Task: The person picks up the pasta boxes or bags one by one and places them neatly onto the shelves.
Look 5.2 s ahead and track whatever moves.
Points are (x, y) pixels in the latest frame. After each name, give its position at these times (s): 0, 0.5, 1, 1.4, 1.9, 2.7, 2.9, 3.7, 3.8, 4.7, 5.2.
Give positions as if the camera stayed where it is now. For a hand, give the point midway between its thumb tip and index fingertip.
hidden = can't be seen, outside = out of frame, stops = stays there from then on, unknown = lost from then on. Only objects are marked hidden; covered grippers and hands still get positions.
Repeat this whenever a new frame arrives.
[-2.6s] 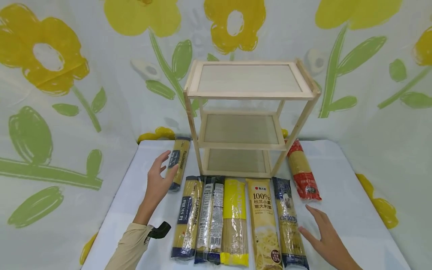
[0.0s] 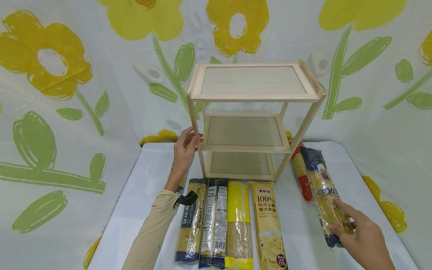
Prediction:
blue-ended Oriko spaghetti bag: (326, 195) (342, 168) (356, 137) (365, 112) (352, 80) (294, 78) stops
right hand: (331, 213) (349, 188) (369, 157) (382, 130) (369, 92) (303, 80) (297, 83) (290, 80) (292, 79) (328, 111) (329, 132)

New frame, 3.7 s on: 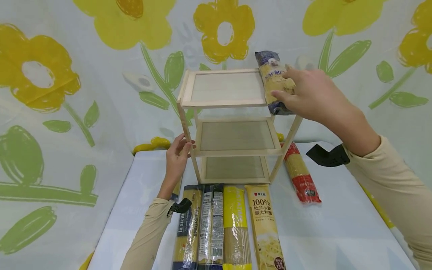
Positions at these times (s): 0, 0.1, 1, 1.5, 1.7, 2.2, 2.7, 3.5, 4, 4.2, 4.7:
right hand: (276, 84) (278, 83) (314, 113) (317, 133) (315, 141) (312, 155) (308, 167) (300, 182) (296, 180) (298, 179) (307, 177)

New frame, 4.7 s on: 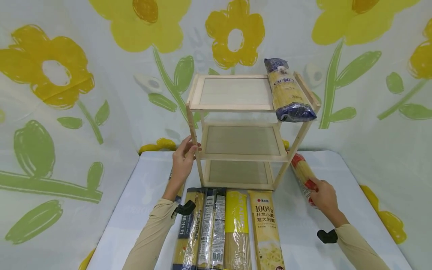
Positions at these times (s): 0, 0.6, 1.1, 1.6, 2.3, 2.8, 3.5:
red spaghetti bag: (307, 178) (319, 170) (330, 158) (344, 147) (364, 106) (349, 77) (281, 60)
right hand: (312, 185) (326, 175) (340, 164) (357, 151) (377, 102) (369, 69) (294, 48)

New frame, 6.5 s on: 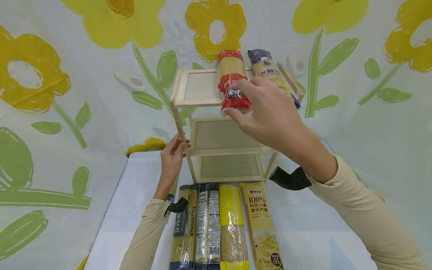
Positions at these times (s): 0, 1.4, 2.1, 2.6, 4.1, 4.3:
cream 100% durum pasta bag: (261, 224) (261, 224) (261, 224) (259, 226) (288, 221) (297, 218)
right hand: (228, 101) (266, 191) (262, 216) (258, 231) (289, 232) (299, 228)

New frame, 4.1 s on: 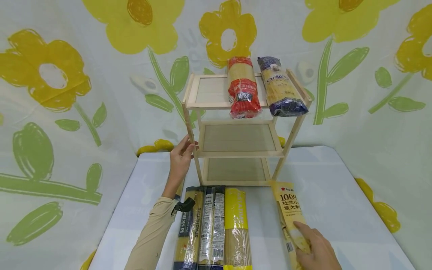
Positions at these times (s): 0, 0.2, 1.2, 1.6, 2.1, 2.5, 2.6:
cream 100% durum pasta bag: (294, 225) (304, 223) (350, 148) (358, 113) (335, 78) (300, 60) (291, 58)
right hand: (295, 237) (306, 233) (352, 147) (360, 108) (334, 73) (295, 51) (285, 47)

